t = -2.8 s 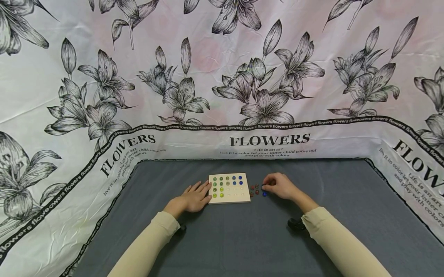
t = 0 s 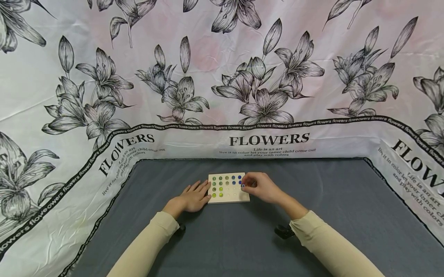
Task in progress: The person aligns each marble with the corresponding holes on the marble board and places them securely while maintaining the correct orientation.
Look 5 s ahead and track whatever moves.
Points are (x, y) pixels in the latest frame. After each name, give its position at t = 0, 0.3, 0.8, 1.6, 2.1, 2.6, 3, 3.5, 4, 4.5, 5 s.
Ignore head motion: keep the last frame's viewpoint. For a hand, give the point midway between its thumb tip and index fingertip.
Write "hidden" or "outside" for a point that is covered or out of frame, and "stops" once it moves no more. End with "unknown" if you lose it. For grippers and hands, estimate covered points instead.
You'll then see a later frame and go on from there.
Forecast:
blue glass marble: (243, 185) (236, 186) (230, 188) stops
right hand: (244, 186) (238, 186) (232, 187) (231, 188) (230, 188) (231, 190) (237, 191) (255, 188) (266, 189) (266, 190) (265, 193)

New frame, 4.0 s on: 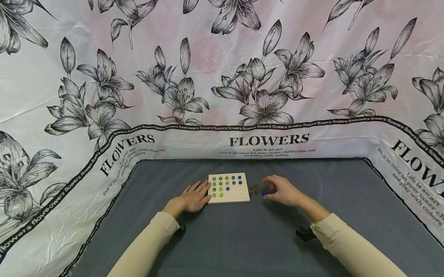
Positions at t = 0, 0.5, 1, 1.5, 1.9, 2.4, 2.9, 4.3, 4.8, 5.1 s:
blue glass marble: (264, 194) (264, 194) (263, 194) (264, 194) (263, 192) (257, 190) (248, 189) (230, 193) stops
right hand: (265, 189) (266, 191) (265, 194) (265, 195) (266, 193) (259, 190) (250, 190) (232, 193) stops

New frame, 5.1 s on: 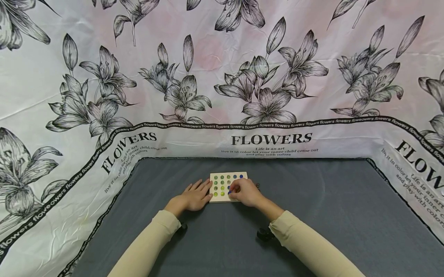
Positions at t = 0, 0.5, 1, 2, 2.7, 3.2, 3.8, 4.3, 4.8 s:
right hand: (233, 193) (234, 193) (246, 188) (263, 179) (260, 183) (260, 184) (262, 184) stops

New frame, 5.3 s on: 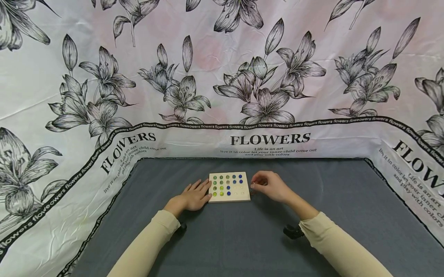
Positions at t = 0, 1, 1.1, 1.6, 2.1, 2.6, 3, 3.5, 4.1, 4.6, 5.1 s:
reddish-brown glass marble: (253, 183) (236, 185) stops
right hand: (254, 184) (237, 187) (238, 186) (238, 186) (237, 186) (238, 186) (246, 183) (260, 182) (262, 187) (260, 189) (259, 190)

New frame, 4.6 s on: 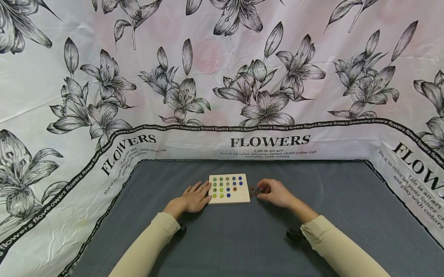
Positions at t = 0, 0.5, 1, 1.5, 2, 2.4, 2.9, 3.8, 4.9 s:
reddish-brown glass marble: (257, 193) (256, 193) (256, 193) (259, 192) (258, 191) (254, 191) (245, 192) (237, 194) (235, 194)
right hand: (260, 191) (259, 192) (259, 193) (261, 193) (261, 191) (255, 191) (247, 192) (239, 194) (241, 194)

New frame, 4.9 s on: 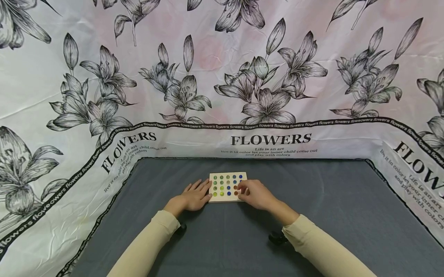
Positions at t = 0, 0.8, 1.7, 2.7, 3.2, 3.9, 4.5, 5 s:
reddish-brown glass marble: (253, 186) (253, 186) (253, 186) (253, 186) (255, 184) (247, 184) (242, 186) (242, 187)
right hand: (242, 193) (258, 186) (256, 185) (256, 187) (257, 184) (249, 185) stops

